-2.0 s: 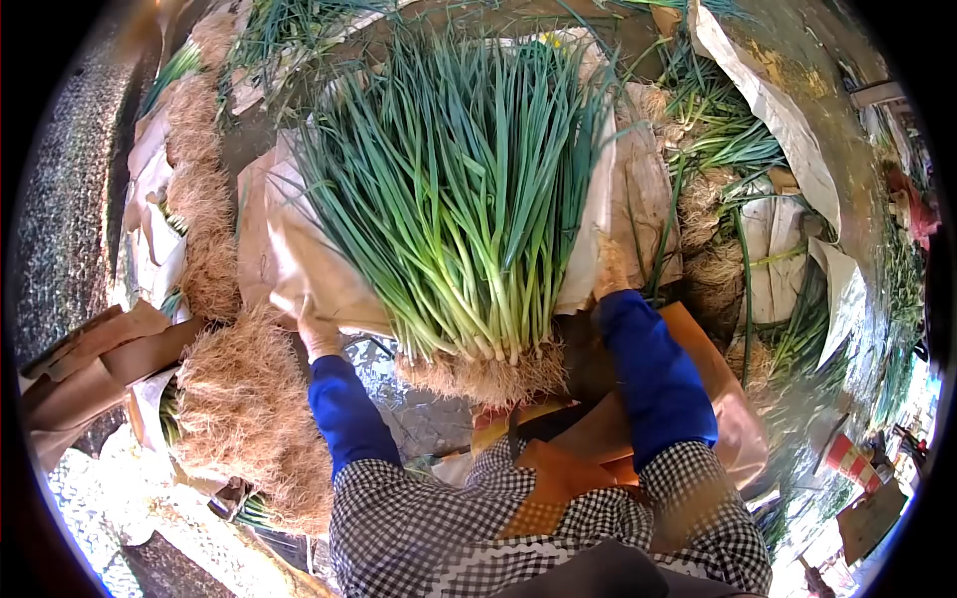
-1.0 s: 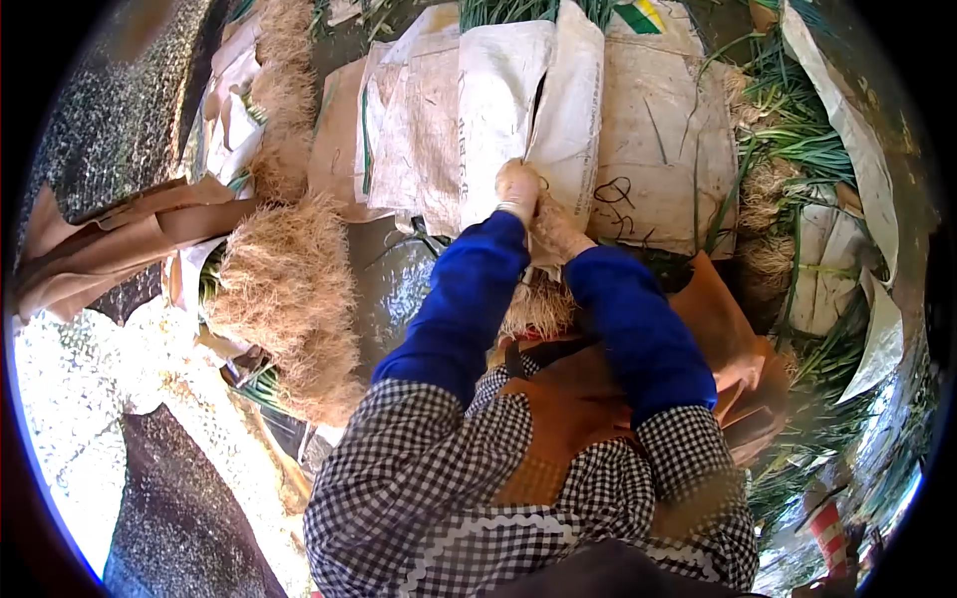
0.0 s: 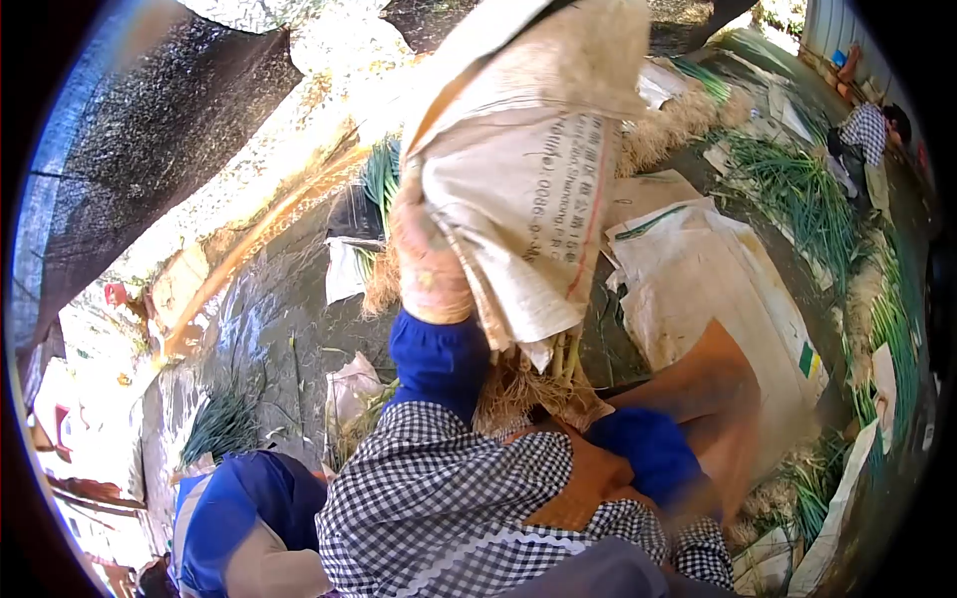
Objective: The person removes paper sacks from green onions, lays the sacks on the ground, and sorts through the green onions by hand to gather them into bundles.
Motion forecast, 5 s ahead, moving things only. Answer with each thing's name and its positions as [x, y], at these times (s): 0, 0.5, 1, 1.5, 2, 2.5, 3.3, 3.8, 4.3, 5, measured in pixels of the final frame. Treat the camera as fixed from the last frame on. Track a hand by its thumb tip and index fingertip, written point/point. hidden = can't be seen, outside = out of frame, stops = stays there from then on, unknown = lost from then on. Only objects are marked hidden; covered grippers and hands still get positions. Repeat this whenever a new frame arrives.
large bundle of green onions: [538, 374] [437, 158] [451, 184] [454, 192] [458, 165] hidden hidden hidden hidden hidden
white sack with printed text: [516, 172] [400, 61] [441, 113] [431, 127] [437, 121] hidden hidden hidden hidden hidden
plain white sack: outside outside outside outside outside outside outside hidden hidden [748, 398]
left hand: [427, 163]/[456, 144] [353, 67]/[360, 57] [434, 125]/[425, 129] [433, 141]/[427, 135] [469, 175]/[468, 162] [705, 391]/[712, 386] outside unknown
right hand: [580, 329]/[558, 315] [482, 178]/[458, 186] [561, 202]/[554, 204] [656, 221]/[650, 219] [699, 497]/[704, 487] [714, 587]/[721, 589] outside unknown

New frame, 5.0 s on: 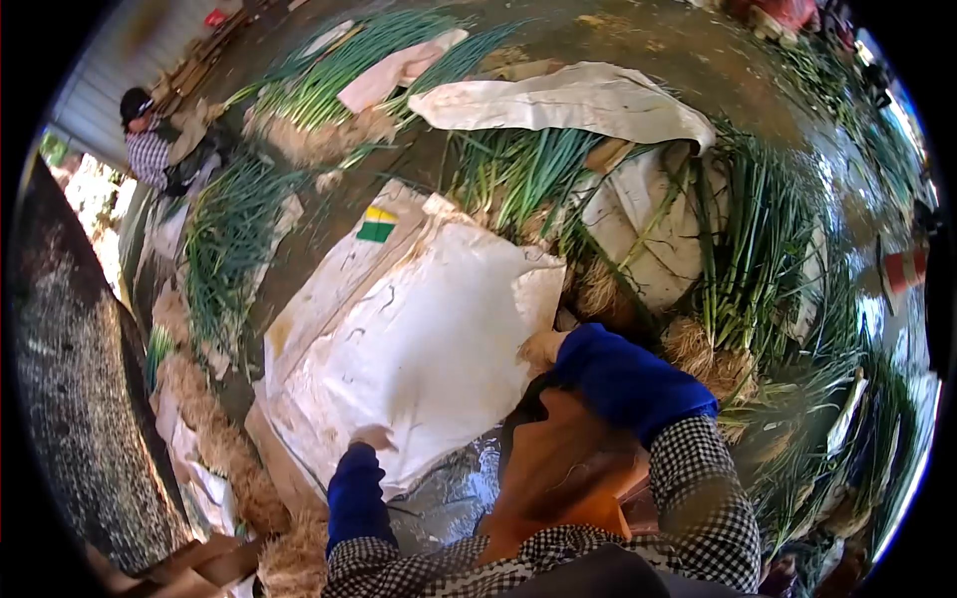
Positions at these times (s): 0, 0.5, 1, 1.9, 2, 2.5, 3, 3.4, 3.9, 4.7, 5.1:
plain white sack: [426, 344] [500, 309] [500, 309] hidden hidden hidden hidden hidden hidden hidden hidden
creased off-white sack: [576, 102] [576, 102] [645, 94] [404, 359] [411, 353] [428, 361] stops
clump of untrimmed green onions: hidden hidden hidden hidden hidden [782, 389] [800, 410] [775, 414] hidden hidden hidden
small bunch of green onions: hidden hidden hidden hidden hidden hidden hidden [791, 418] [786, 455] [747, 483] [734, 476]
left hand: [395, 437]/[391, 422] [485, 142]/[494, 104] [473, 105]/[475, 98] [385, 474]/[372, 458] [409, 449]/[392, 424] [519, 349]/[509, 338] [762, 437]/[768, 425] [732, 474]/[736, 463] [739, 485]/[746, 455] [719, 507]/[716, 514] [696, 514]/[687, 517]
right hand: [532, 361]/[523, 357] [695, 336]/[692, 321] [731, 310]/[736, 288] [521, 339]/[515, 333] [527, 342]/[521, 334] [744, 406]/[738, 392] [836, 379]/[834, 373] [773, 435]/[763, 433] [774, 460]/[768, 457] [736, 526]/[728, 525] [788, 510]/[775, 507]

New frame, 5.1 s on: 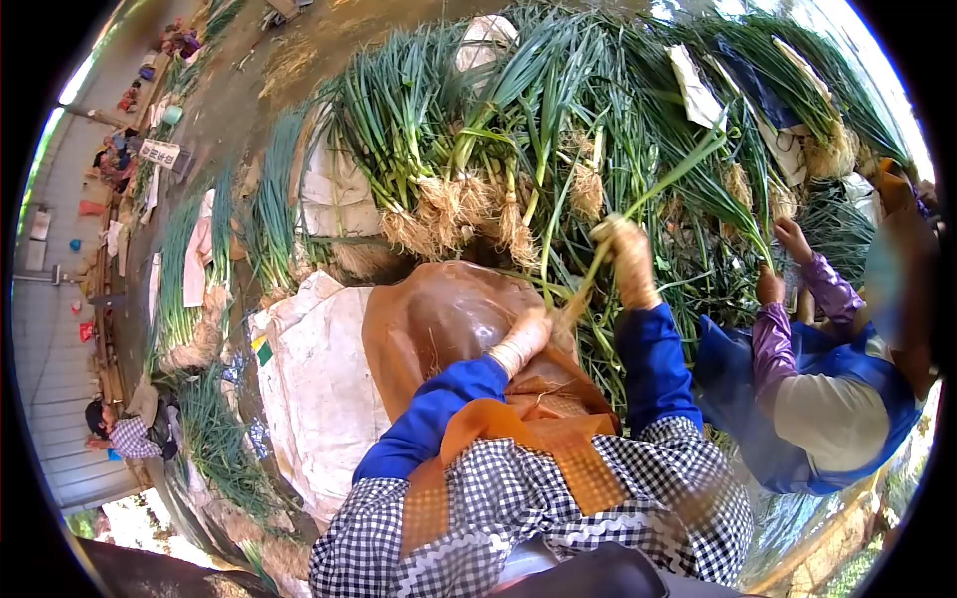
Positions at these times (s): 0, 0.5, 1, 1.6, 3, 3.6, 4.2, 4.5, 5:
small bunch of green onions: [547, 254] [544, 264] [542, 253] [539, 242] [475, 204] [416, 249] [503, 264] [502, 255] [477, 262]
single thin green onion: [628, 214] [586, 193] [640, 153] [590, 201] hidden hidden hidden hidden hidden
left hand: [558, 314]/[560, 324] [579, 294]/[576, 269] [570, 326]/[570, 304] [544, 297]/[552, 289] [499, 293]/[503, 276] [478, 258]/[487, 259] [548, 302]/[543, 300] [533, 297]/[542, 302] [515, 314]/[526, 318]
right hand: [619, 219]/[605, 231] [577, 208]/[568, 228] [634, 162]/[618, 182] [541, 275]/[555, 279] [489, 265]/[498, 264] [545, 248]/[536, 237] [557, 302]/[571, 311] [619, 292]/[626, 283] [562, 189]/[536, 192]

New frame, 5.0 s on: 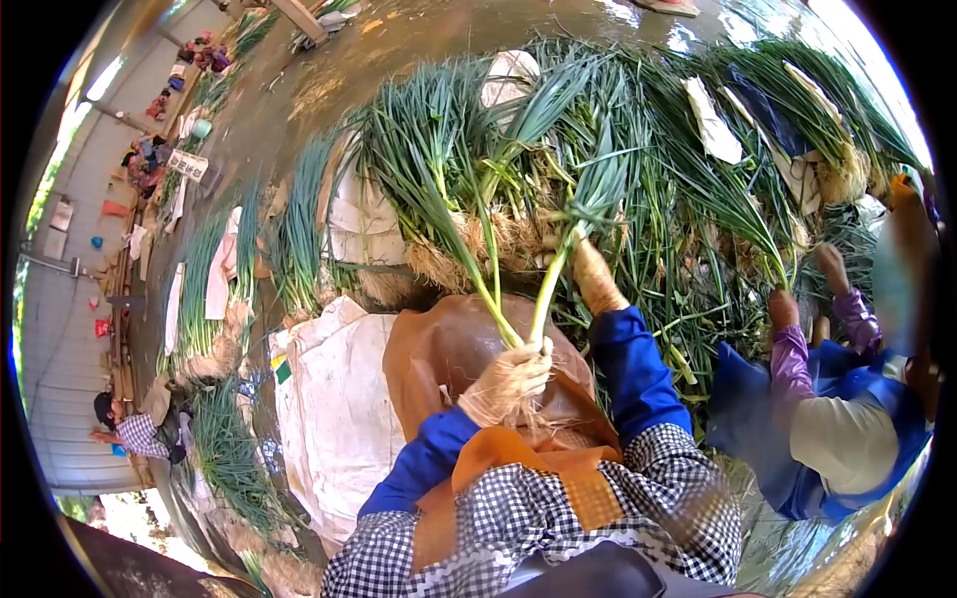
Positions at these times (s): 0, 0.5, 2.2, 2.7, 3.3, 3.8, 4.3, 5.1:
small bunch of green onions: [501, 296] [201, 224] [488, 297] [479, 291] [491, 294] [480, 296] [489, 297] [456, 284]
left hand: [536, 347]/[546, 350] [210, 292]/[223, 230] [537, 319]/[535, 311] [551, 320]/[546, 323] [546, 316]/[543, 306] [531, 320]/[539, 309] [544, 321]/[545, 313] [487, 305]/[505, 311]
right hand: [583, 226]/[558, 230] [507, 201]/[524, 196] [633, 315]/[641, 313] [523, 245]/[532, 243] [661, 311]/[668, 323] [554, 265]/[523, 266] [540, 291]/[544, 304] [676, 241]/[675, 247]

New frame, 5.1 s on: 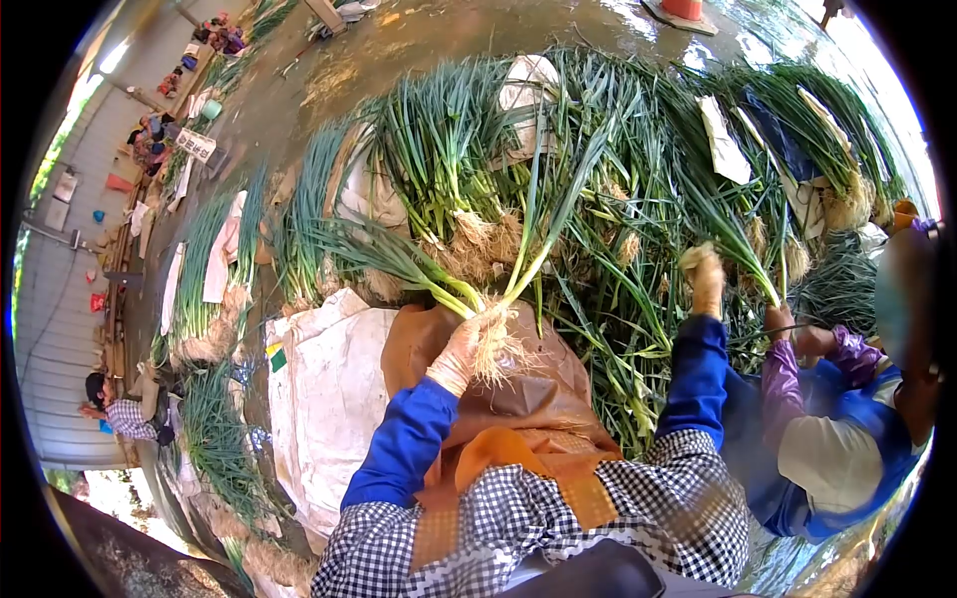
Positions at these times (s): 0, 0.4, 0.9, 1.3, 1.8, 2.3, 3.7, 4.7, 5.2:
small bunch of green onions: [467, 284] [418, 205] [368, 221] [401, 236] [422, 240] [430, 237] [491, 287] [471, 289] [437, 256]
left hand: [496, 307]/[512, 314] [373, 272]/[414, 251] [387, 245]/[403, 222] [434, 266]/[443, 255] [458, 274]/[467, 263] [464, 273]/[471, 266] [560, 322]/[561, 313] [521, 319]/[531, 306] [463, 300]/[473, 272]
right hand: [684, 257]/[681, 262] [545, 270]/[543, 260] [643, 337]/[653, 332] [661, 389]/[665, 387] [620, 248]/[630, 242] [639, 235]/[644, 242] [558, 247]/[555, 254] [524, 233]/[527, 241] [590, 210]/[591, 208]

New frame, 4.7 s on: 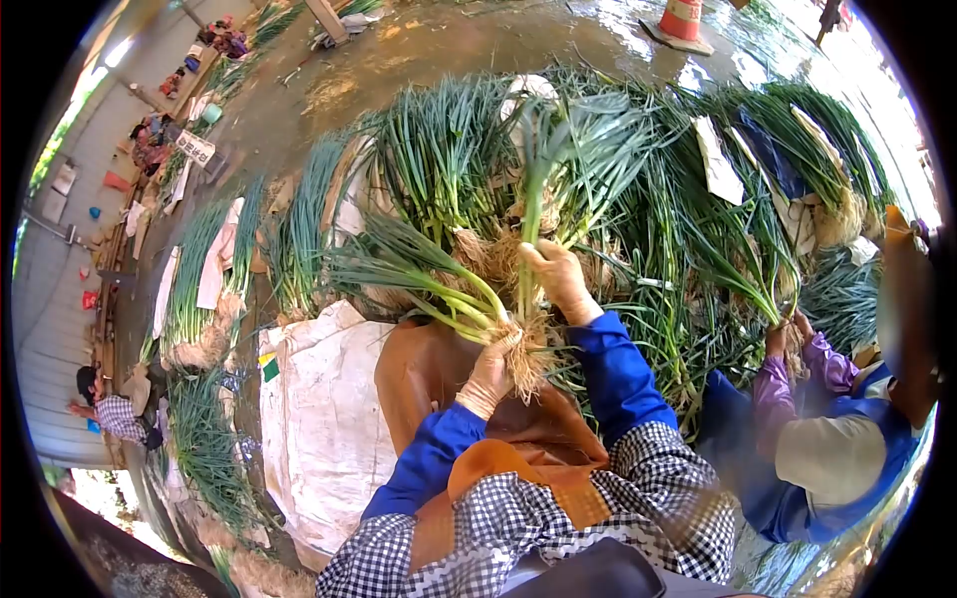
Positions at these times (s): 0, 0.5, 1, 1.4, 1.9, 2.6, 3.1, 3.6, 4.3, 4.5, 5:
small bunch of green onions: [471, 303] [439, 270] [508, 301] [499, 296] [481, 298] [484, 299] [490, 301] [498, 302] [509, 305] stops
left hand: [520, 334]/[529, 322] [464, 314]/[474, 287] [553, 334]/[557, 325] [538, 331]/[541, 323] [535, 337]/[530, 323] [535, 332]/[532, 316] [527, 322]/[523, 312] [530, 329]/[528, 319] [548, 336]/[548, 330] [541, 329]/[544, 324] [538, 331]/[544, 324]
right hand: [524, 250]/[526, 258] [586, 229]/[587, 227] [561, 306]/[570, 312] [595, 293]/[604, 296] [537, 244]/[527, 263] [541, 251]/[530, 260] [634, 401]/[646, 398] [525, 387]/[535, 388] [568, 354]/[571, 355] [622, 398]/[627, 396] [576, 322]/[569, 330]

